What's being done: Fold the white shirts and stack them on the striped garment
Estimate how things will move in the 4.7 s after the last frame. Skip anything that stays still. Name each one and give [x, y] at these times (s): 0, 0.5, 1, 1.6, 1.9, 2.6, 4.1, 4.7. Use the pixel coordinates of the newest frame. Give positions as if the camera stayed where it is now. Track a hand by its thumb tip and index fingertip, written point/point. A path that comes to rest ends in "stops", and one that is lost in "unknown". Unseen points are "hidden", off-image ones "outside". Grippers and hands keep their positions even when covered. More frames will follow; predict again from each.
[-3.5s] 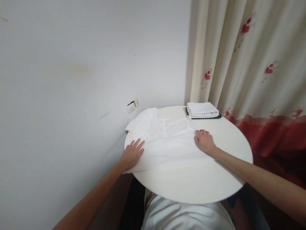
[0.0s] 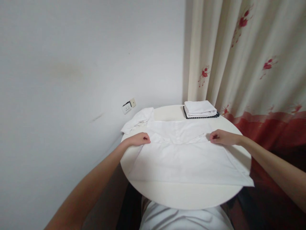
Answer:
white shirt: [182, 151] [182, 150] [181, 150] [180, 148] [180, 148] [180, 148] [182, 161] [177, 144]
left hand: [150, 143]/[148, 144] [150, 142]/[147, 144] [148, 139]/[146, 141] [181, 158]/[184, 146] [165, 152]/[167, 142] [173, 162]/[175, 147] [121, 183]/[126, 185] [135, 132]/[136, 134]
right hand: [210, 143]/[214, 145] [208, 140]/[211, 142] [208, 140]/[211, 141] [180, 154]/[175, 141] [192, 152]/[190, 140] [188, 156]/[187, 140] [257, 177]/[247, 174] [218, 123]/[218, 124]

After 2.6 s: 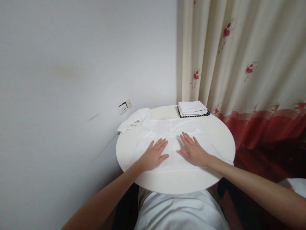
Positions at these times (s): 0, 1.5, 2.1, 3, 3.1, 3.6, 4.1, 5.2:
white shirt: [174, 144] [175, 152] [170, 138] [172, 141] [171, 141] [169, 141] stops
left hand: [167, 155]/[169, 142] [119, 174]/[124, 176] [132, 129]/[132, 131] [140, 133]/[139, 134] [139, 133]/[139, 133] [141, 132]/[139, 129] [171, 142]/[172, 134] [169, 137]/[169, 131]
right hand: [181, 149]/[180, 135] [236, 160]/[230, 159] [206, 118]/[207, 119] [196, 124]/[197, 126] [196, 124]/[197, 126] [197, 122]/[199, 120] [171, 142]/[169, 134] [171, 136]/[171, 130]

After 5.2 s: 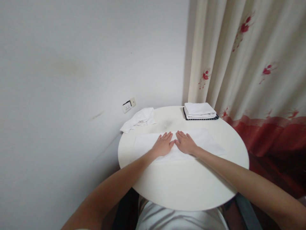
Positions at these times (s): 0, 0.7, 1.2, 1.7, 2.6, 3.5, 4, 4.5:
left hand: [174, 142]/[173, 135] [161, 141]/[162, 134] [167, 157]/[167, 146] [139, 163]/[140, 151] [136, 146]/[135, 144] [141, 146]/[141, 139] [137, 147]/[137, 138] [144, 127]/[147, 118]
right hand: [175, 141]/[175, 134] [182, 139]/[181, 132] [183, 148]/[182, 139] [207, 146]/[206, 139] [200, 149]/[196, 140] [169, 159]/[167, 147] [162, 161]/[162, 149] [164, 152]/[162, 153]

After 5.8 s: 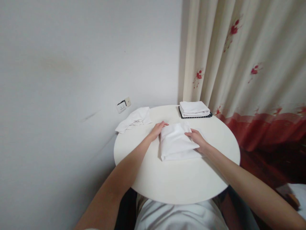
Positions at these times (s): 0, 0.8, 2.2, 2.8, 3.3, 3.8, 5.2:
white shirt: [178, 142] [186, 137] [190, 138] [193, 139] [193, 141] [189, 143] [189, 143]
left hand: [165, 122]/[169, 126] [167, 120]/[170, 124] [171, 158]/[185, 146] [185, 136]/[187, 131] [185, 137]/[188, 134] [183, 136]/[185, 135] [177, 156]/[180, 145]
right hand: [185, 135]/[182, 131] [191, 124]/[188, 122] [196, 134]/[193, 132] [199, 133]/[196, 133] [201, 134]/[202, 135] [184, 130]/[184, 126] [187, 131]/[188, 127]

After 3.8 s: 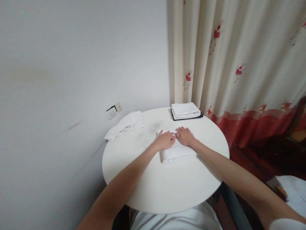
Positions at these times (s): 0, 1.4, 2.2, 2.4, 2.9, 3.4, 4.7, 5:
white shirt: [180, 147] [180, 147] [180, 147] [180, 147] [180, 147] [180, 147] [174, 152] [174, 150]
left hand: [174, 139]/[177, 138] [168, 161]/[171, 148] [175, 148]/[179, 142] [172, 151]/[176, 147] [165, 160]/[174, 149] [162, 164]/[176, 152] [171, 140]/[173, 136] [178, 150]/[180, 144]

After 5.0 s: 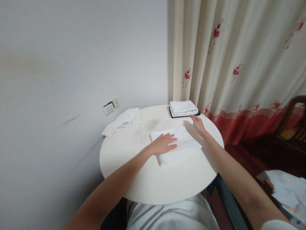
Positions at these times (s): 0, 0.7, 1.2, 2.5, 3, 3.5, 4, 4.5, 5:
white shirt: [175, 144] [175, 144] [175, 144] [174, 144] [174, 126] [183, 97] [183, 99] [183, 104] [181, 107]
left hand: [176, 146]/[178, 141] [179, 155]/[183, 146] [159, 149]/[163, 144] [158, 142]/[155, 133] [158, 124]/[155, 120] [170, 99]/[165, 93] [174, 99]/[170, 96] [174, 101]/[171, 97] [179, 105]/[178, 103]
right hand: [192, 117]/[189, 115] [175, 132]/[172, 127] [173, 134]/[171, 129] [182, 139]/[182, 137] [184, 126]/[180, 123] [191, 96]/[188, 95] [189, 98]/[188, 100] [191, 102]/[192, 99] [183, 103]/[183, 102]

